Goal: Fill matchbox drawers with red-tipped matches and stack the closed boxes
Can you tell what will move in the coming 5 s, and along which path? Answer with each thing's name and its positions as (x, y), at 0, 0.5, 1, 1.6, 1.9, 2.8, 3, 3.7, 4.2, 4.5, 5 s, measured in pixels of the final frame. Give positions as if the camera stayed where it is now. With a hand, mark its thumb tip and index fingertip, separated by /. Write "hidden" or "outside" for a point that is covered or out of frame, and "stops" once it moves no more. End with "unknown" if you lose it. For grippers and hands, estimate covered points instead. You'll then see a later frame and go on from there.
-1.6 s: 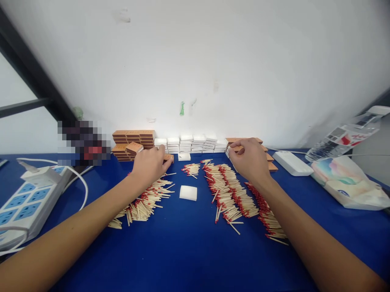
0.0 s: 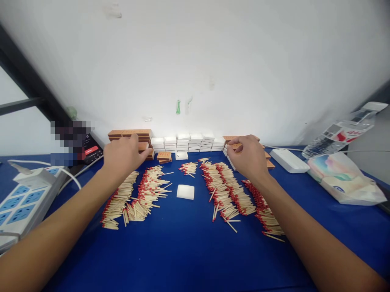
orange-brown matchbox sleeve: (142, 147) hidden hidden (131, 150) stops
red-tipped match: hidden hidden hidden hidden hidden (191, 180) (182, 192) (180, 207) (180, 207) (180, 207) hidden
red-tipped match: hidden hidden hidden hidden hidden hidden hidden hidden hidden (193, 177) (182, 189)
left hand: (149, 147)/(134, 144) (151, 155)/(141, 153) (141, 153)/(138, 152) (169, 160)/(166, 161) (185, 191)/(179, 177) (173, 204)/(170, 195) (173, 202)/(170, 193) (174, 206)/(172, 198) (174, 206)/(171, 199) (174, 207)/(172, 199) (172, 200)/(168, 192)
right hand: (230, 146)/(228, 146) (230, 146)/(229, 146) (231, 146)/(229, 147) (228, 148)/(227, 151) (221, 152)/(219, 158) (195, 178)/(198, 181) (188, 186)/(190, 190) (191, 181)/(190, 182) (197, 173)/(197, 175) (195, 173)/(195, 176) (186, 184)/(187, 189)

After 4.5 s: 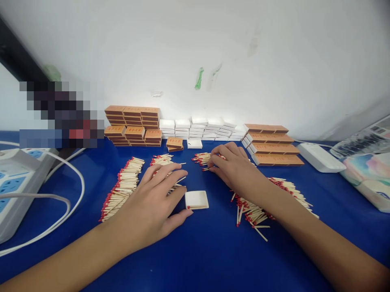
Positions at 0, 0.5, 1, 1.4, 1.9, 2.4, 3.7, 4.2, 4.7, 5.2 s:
red-tipped match: (208, 169) (198, 184) hidden hidden hidden hidden hidden hidden hidden hidden
red-tipped match: hidden hidden hidden (207, 167) (206, 168) (202, 175) hidden hidden hidden hidden
red-tipped match: hidden hidden hidden hidden hidden hidden (206, 169) (205, 172) (195, 182) hidden
left hand: (190, 206)/(186, 195) (187, 197)/(182, 187) (189, 200)/(183, 191) (190, 201)/(182, 191) (189, 199)/(182, 189) (188, 198)/(182, 188) (188, 200)/(182, 189) (188, 200)/(182, 190) (186, 194)/(180, 185) (190, 201)/(183, 191)
right hand: (211, 165)/(211, 168) (203, 178)/(204, 184) (210, 167)/(206, 167) (213, 165)/(207, 163) (212, 166)/(210, 167) (206, 171)/(208, 175) (210, 168)/(212, 172) (208, 170)/(210, 171) (202, 177)/(202, 180) (213, 163)/(207, 160)

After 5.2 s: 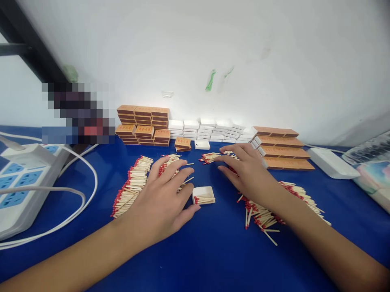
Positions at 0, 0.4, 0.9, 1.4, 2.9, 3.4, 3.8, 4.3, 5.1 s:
red-tipped match: hidden hidden (213, 169) (213, 170) (201, 188) (200, 191) hidden hidden hidden
right hand: (222, 165)/(215, 161) (219, 165)/(211, 160) (218, 168)/(220, 169) (219, 170)/(221, 173) (209, 183)/(208, 188) (207, 188)/(208, 194) (221, 167)/(222, 168) (216, 168)/(217, 170) (220, 165)/(222, 166)

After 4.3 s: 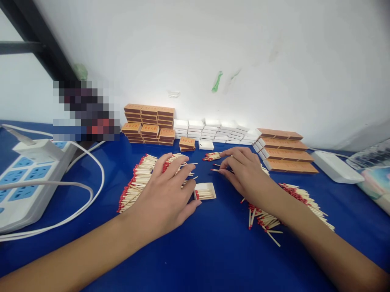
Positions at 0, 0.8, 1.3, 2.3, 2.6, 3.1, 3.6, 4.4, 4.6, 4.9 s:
red-tipped match: hidden hidden (215, 165) (205, 184) hidden hidden hidden hidden hidden hidden
right hand: (220, 168)/(221, 170) (224, 165)/(226, 166) (221, 161)/(215, 159) (212, 180)/(210, 184) (213, 179)/(211, 181) (221, 158)/(220, 160) (214, 156)/(212, 157) (215, 163)/(217, 165) (217, 160)/(218, 160) (218, 160)/(221, 163)

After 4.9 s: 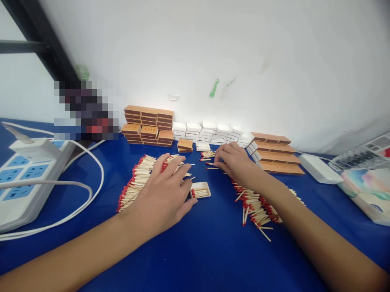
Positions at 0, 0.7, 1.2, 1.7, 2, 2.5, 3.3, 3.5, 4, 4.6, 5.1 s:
red-tipped match: hidden hidden (208, 163) (207, 164) (203, 176) hidden hidden hidden hidden hidden hidden
right hand: (215, 162)/(217, 165) (209, 169)/(209, 171) (212, 161)/(213, 162) (211, 161)/(211, 165) (208, 172)/(209, 177) (214, 160)/(209, 158) (218, 160)/(217, 161) (217, 160)/(216, 163) (213, 163)/(214, 167) (211, 162)/(208, 162) (212, 159)/(211, 162)

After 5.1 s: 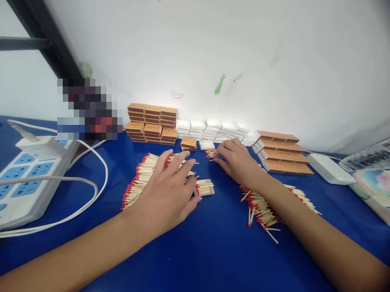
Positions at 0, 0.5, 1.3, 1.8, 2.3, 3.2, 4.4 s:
red-tipped match: hidden (209, 158) (211, 161) (206, 181) (203, 183) hidden hidden
right hand: (216, 157)/(215, 161) (213, 156)/(212, 159) (214, 159)/(216, 163) (210, 178)/(210, 180) (210, 181)/(209, 182) (217, 159)/(220, 162) (219, 160)/(221, 163)

